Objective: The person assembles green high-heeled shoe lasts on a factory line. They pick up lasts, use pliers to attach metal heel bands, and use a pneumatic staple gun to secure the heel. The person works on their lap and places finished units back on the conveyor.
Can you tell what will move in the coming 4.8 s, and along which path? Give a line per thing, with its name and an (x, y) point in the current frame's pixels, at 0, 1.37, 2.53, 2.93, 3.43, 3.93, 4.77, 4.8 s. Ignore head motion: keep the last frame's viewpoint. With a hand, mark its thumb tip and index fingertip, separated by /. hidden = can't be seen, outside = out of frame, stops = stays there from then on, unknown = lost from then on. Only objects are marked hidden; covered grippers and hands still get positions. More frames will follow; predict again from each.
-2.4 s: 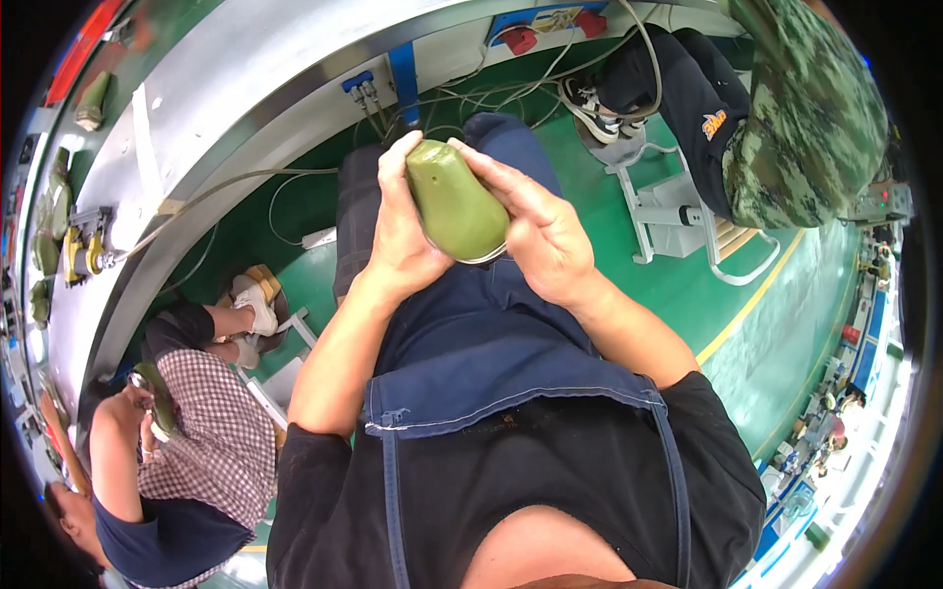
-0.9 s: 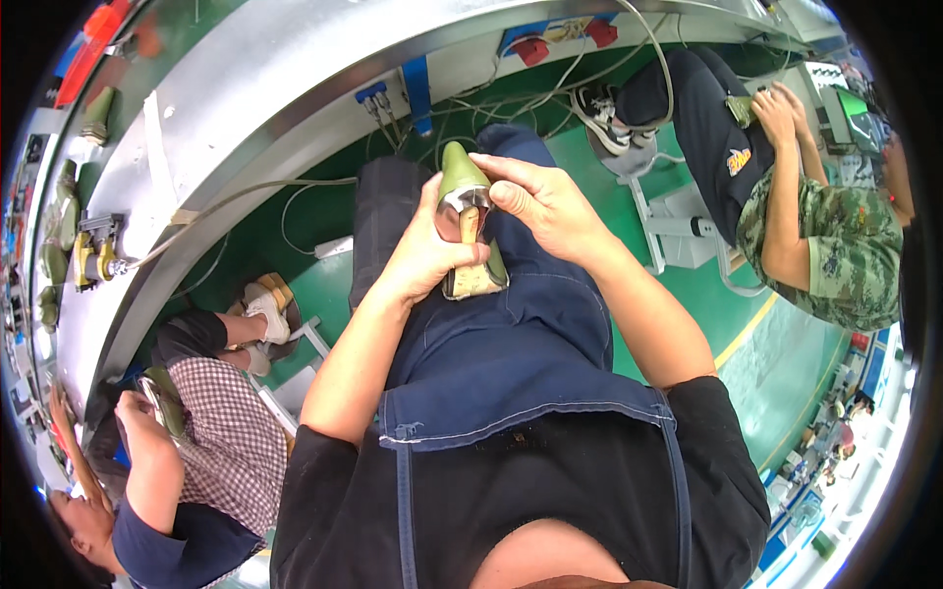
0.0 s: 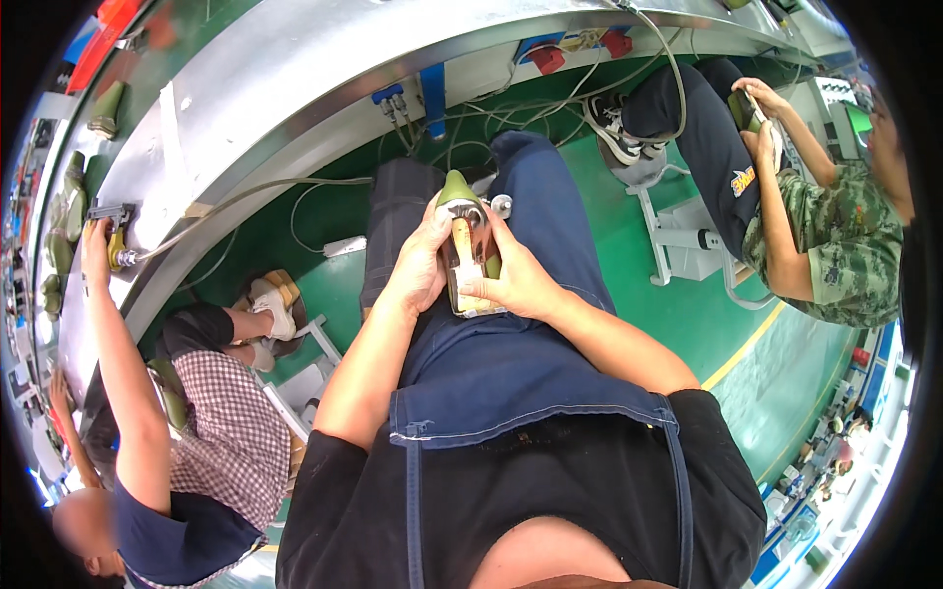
green shoe last with sandal straps: (467, 247) (130, 164) (143, 143) stops
green shoe last with glitter toe band: hidden outside outside outside outside (325, 1) outside outside
left hand: (442, 210)/(465, 197) (145, 190)/(133, 184) outside outside outside outside outside outside
right hand: (460, 294)/(482, 202) (404, 5)/outside (414, 6)/outside (420, 7)/outside outside outside outside outside

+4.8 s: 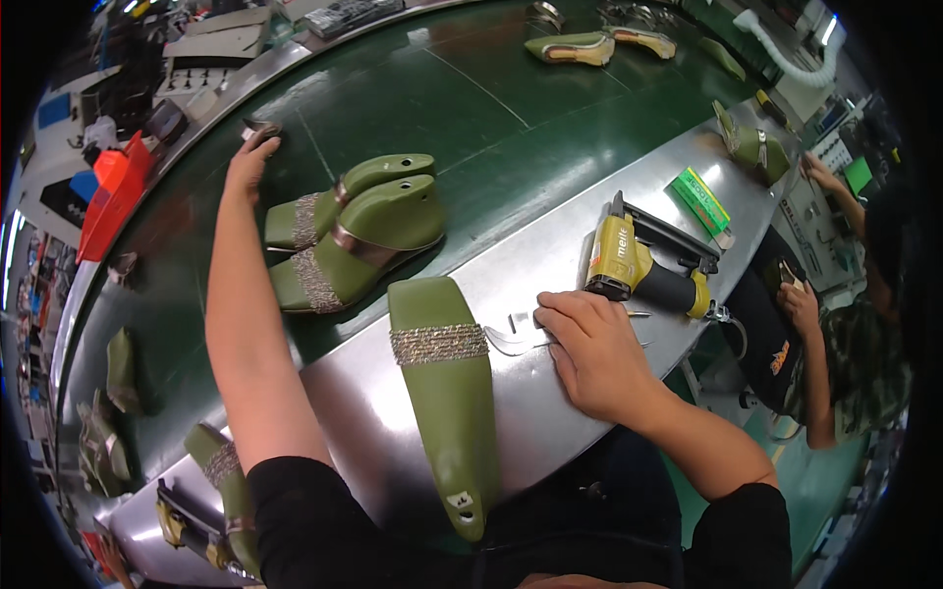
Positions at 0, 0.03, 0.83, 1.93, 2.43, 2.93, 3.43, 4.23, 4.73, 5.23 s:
green shoe last with glitter toe band: (446, 398) (446, 398) (446, 398) (435, 376) (510, 445) (598, 537) (592, 524) (593, 523) (599, 527) (599, 528)
metallic heel band: (261, 133) (272, 131) (313, 143) (439, 446) (517, 476) (604, 520) (586, 487) (596, 470) stops
left hand: (280, 141)/(274, 128) (287, 138)/(282, 124) (254, 148)/(257, 132) (392, 390)/(395, 357) (510, 493)/(468, 442) (617, 549)/(597, 500) (603, 513)/(600, 500) (590, 480)/(582, 461) (593, 482)/(588, 464) (595, 485)/(592, 468)
right hand: (561, 347)/(547, 316) (565, 347)/(550, 315) (567, 326)/(556, 300) (441, 487)/(464, 421) (558, 473)/(532, 406) (637, 517)/(614, 506) (591, 483)/(598, 486) (607, 471)/(603, 453) (614, 476)/(609, 461) (614, 480)/(609, 464)

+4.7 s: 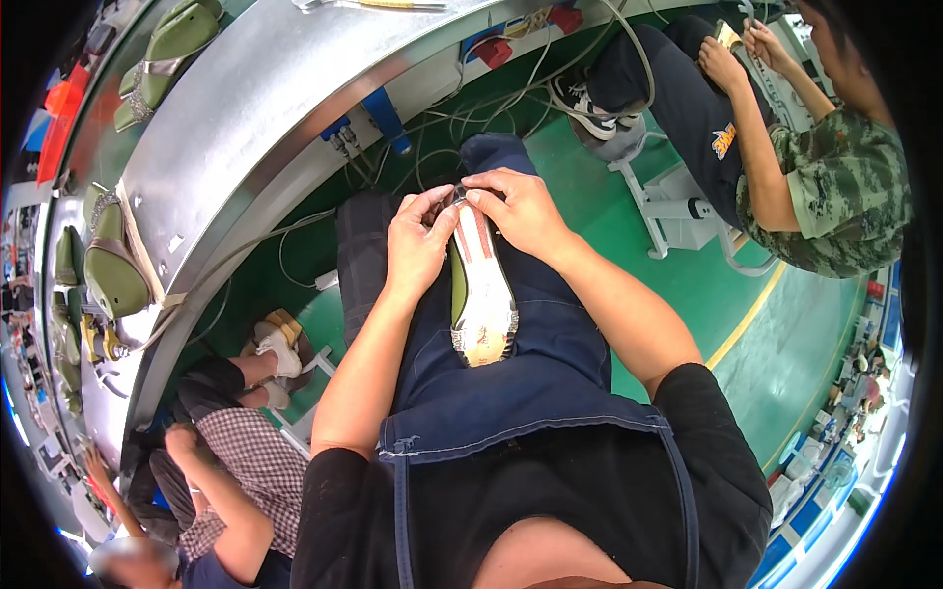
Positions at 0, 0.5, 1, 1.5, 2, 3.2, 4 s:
metallic heel band: (460, 194) (462, 194) (463, 190) (463, 192) (452, 206) (441, 210) (452, 218)
left hand: (456, 210)/(450, 191) (456, 211)/(452, 193) (456, 202)/(451, 193) (456, 205)/(453, 195) (356, 406)/(347, 399) (361, 452)/(355, 449) (499, 290)/(472, 255)
right hand: (475, 195)/(471, 182) (478, 203)/(475, 188) (474, 200)/(472, 193) (468, 202)/(473, 200) (469, 202)/(472, 199) (460, 202)/(465, 198) (461, 270)/(461, 268)

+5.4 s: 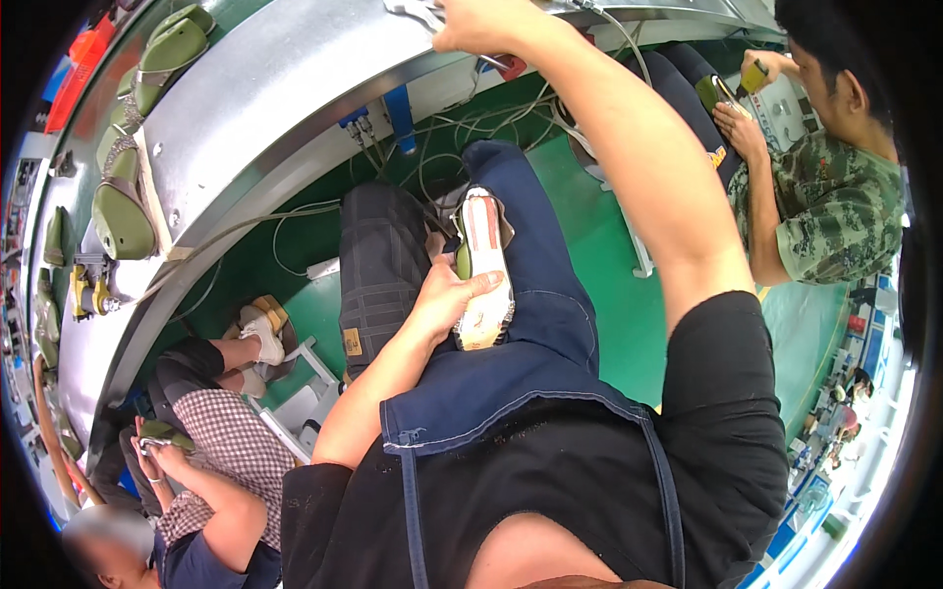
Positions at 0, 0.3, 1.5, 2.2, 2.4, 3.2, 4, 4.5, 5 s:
metallic heel band: (464, 211) (471, 208) (505, 220) (501, 223) (502, 225) (496, 226) (494, 223) (470, 213) (468, 216)
metal pliers with yellow handles: (427, 13) (556, 162) (542, 251) (537, 259) (536, 260) (527, 262) (533, 244) outside hidden
yellow and black pneumatic staple gun: hidden hidden hidden hidden hidden hidden hidden outside (578, 36)
left hand: (500, 278)/(488, 266) (507, 279)/(481, 261) (503, 277)/(478, 260) (506, 277)/(476, 257) (505, 275)/(481, 263) (491, 233)/(484, 263) (499, 234)/(480, 261) stops
right hand: (446, 38)/(454, 23) (544, 201)/(549, 187) (564, 270)/(568, 262) (553, 277)/(562, 269) (555, 278)/(563, 269) (556, 282)/(557, 270) (573, 249)/(565, 239) outside (549, 50)/(551, 31)

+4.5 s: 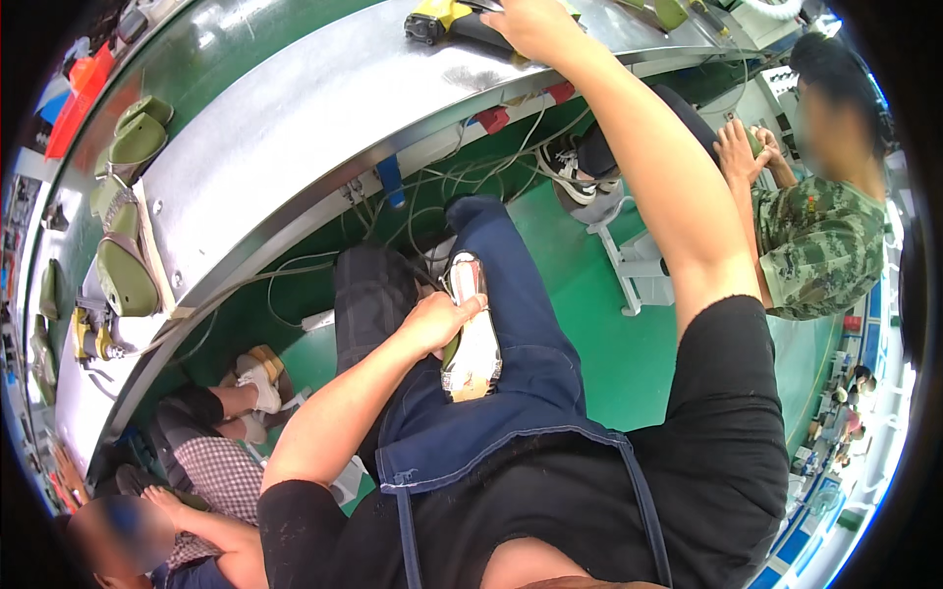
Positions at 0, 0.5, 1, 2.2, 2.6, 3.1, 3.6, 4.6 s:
metallic heel band: (454, 275) (452, 278) (452, 278) (456, 284) (454, 284) (452, 289) (455, 291) (471, 288)
metal pliers with yellow handles: (486, 7) hidden hidden hidden hidden (491, 299) (494, 302) (502, 307)
yellow and black pneumatic staple gun: (460, 24) (548, 103) (542, 298) (558, 120) (535, 95) (508, 70) (508, 70) hidden
left hand: (482, 299)/(464, 325) (482, 301)/(465, 326) (479, 302)/(466, 328) (484, 312)/(456, 316) (488, 334)/(443, 297) (489, 330)/(444, 295) (435, 277)/(452, 260) (459, 241)/(489, 255)
right hand: (482, 22)/(496, 7) (520, 122)/(523, 99) (572, 330)/(561, 311) (555, 159)/(558, 132) (451, 55)/(456, 37) (520, 307)/(515, 297) (522, 325)/(519, 306) (540, 306)/(527, 304)

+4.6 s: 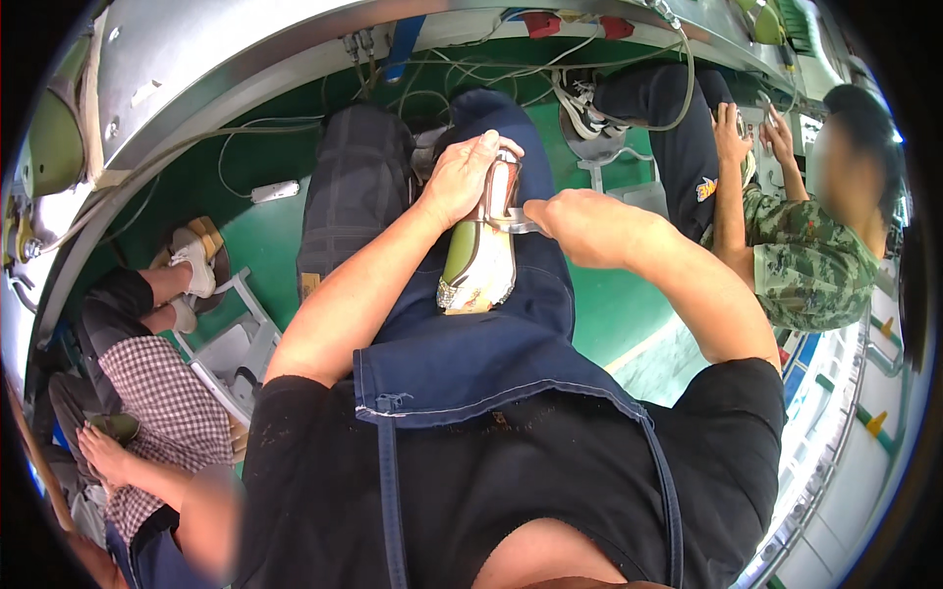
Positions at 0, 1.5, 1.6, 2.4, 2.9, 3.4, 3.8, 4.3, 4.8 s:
green shoe last with glitter toe band: (482, 236) (477, 232) (477, 233) (483, 241) (488, 243) (488, 232) (485, 231) (489, 237) (535, 220)
metallic heel band: (491, 191) (471, 177) (471, 179) (477, 175) (482, 181) (480, 183) (478, 181) (482, 186) (531, 295)
metal pliers with yellow handles: (520, 222) hidden hidden hidden hidden hidden hidden outside outside
yellow and black pneumatic staple gun: hidden outside outside (554, 200) (558, 205) outside hidden hidden hidden
left hand: (495, 133)/(517, 160) (485, 202)/(466, 199) (485, 203)/(466, 200) (502, 210)/(480, 197) (516, 227)/(485, 197) (518, 236)/(485, 201) (517, 223)/(510, 219) (520, 241)/(498, 200) (526, 243)/(527, 106)
right hand: (565, 235)/(550, 228) outside outside (586, 259)/(572, 228) (602, 255)/(591, 226) outside outside (567, 68)/(567, 39) (558, 315)/(600, 289)

